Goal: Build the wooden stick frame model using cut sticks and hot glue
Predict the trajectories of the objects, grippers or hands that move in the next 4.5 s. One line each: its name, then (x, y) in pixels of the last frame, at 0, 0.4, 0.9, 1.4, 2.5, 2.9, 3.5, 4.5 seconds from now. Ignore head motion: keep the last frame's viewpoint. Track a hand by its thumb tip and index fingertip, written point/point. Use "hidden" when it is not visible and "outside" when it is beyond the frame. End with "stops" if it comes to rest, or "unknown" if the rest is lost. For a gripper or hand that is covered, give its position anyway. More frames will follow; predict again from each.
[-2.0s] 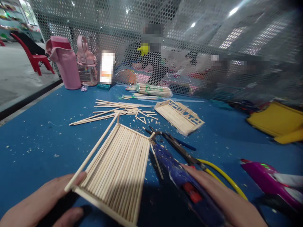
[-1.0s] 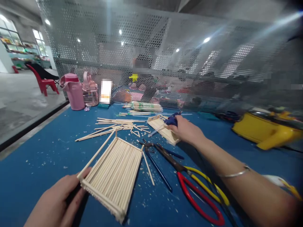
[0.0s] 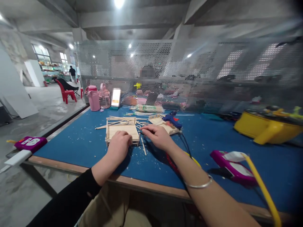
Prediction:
wooden stick frame model: (123, 132) (122, 131) (122, 131) (117, 134) stops
short cut wooden stick: (143, 146) (143, 146) (143, 146) (143, 146) (143, 146) (143, 146) (149, 150) (127, 126)
left hand: (131, 141)/(133, 142) (128, 140)/(132, 140) (128, 140)/(132, 141) (123, 144)/(127, 143) (121, 144)/(126, 143) (121, 146)/(126, 142) (125, 150)/(128, 143) (128, 152)/(131, 143)
right hand: (143, 129)/(139, 130) (140, 132)/(138, 134) (140, 132)/(139, 135) (141, 121)/(137, 123) (136, 138)/(131, 140) (141, 134)/(140, 133) (141, 144)/(138, 138) (127, 121)/(128, 125)

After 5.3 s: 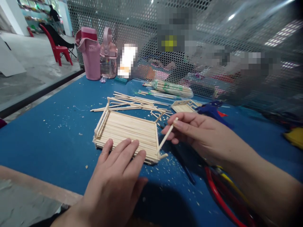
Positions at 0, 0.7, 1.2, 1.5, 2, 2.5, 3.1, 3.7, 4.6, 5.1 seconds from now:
short cut wooden stick: (167, 135) (181, 171) (176, 185) (174, 191) (181, 203) (180, 180) (180, 170) (186, 168) (181, 189) (178, 192)
left hand: (141, 169)/(147, 154) (138, 168)/(151, 147) (159, 126)/(156, 131) (161, 139)/(160, 134) (162, 144)/(157, 143) (164, 145)/(157, 145) (163, 145)/(157, 147) (163, 145)/(156, 146) (162, 142)/(157, 133) (161, 143)/(157, 134)
right hand: (171, 120)/(168, 124) (188, 174)/(184, 169) (179, 183)/(167, 177) (171, 188)/(163, 185) (177, 195)/(171, 197) (186, 172)/(177, 169) (185, 165)/(179, 164) (191, 167)/(184, 164) (187, 187)/(176, 184) (184, 187)/(172, 184)

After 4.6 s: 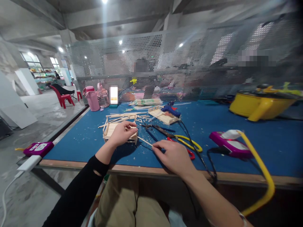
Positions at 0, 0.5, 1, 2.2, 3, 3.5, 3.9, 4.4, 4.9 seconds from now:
wooden stick frame model: (121, 131) (121, 131) (122, 131) (119, 129) (120, 130) (121, 131) (123, 133) (132, 130) (132, 130)
short cut wooden stick: (146, 142) (144, 143) (152, 125) (136, 127) (136, 127) (146, 115) (145, 122) (158, 130) (129, 131)
left hand: (137, 129)/(136, 127) (137, 129)/(136, 127) (124, 121)/(128, 118) (136, 132)/(135, 130) (136, 133)/(135, 131) (120, 142)/(122, 138) (118, 141)/(117, 136) (115, 136)/(120, 128) (117, 134)/(119, 130)
right hand: (154, 145)/(152, 149) (152, 145)/(150, 149) (154, 132)/(155, 134) (134, 124)/(141, 127) (135, 125)/(140, 128) (143, 116)/(141, 118) (144, 123)/(141, 124) (155, 128)/(154, 131) (137, 130)/(135, 130)

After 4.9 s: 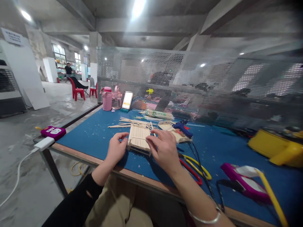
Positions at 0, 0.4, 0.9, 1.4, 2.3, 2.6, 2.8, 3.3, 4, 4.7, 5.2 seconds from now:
right hand: (148, 139)/(146, 139) (146, 141)/(145, 142) (147, 142)/(144, 143) (157, 141)/(158, 131) (153, 145)/(151, 145) (153, 144)/(151, 145) (152, 145)/(151, 145) (153, 146)/(152, 145) (152, 144)/(153, 145) stops

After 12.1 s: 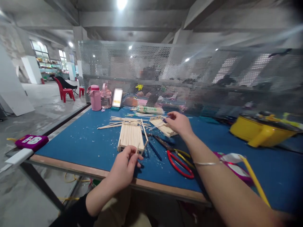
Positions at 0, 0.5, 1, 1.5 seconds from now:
blue hot glue gun: (169, 118) (173, 118) (178, 111) (175, 149)
left hand: (138, 154)/(140, 157) (139, 148)/(138, 158) (140, 146)/(142, 151) (140, 152)/(142, 155)
right hand: (166, 119)/(167, 117) (168, 123)/(173, 123) (175, 117)/(172, 122) (180, 154)/(187, 175)

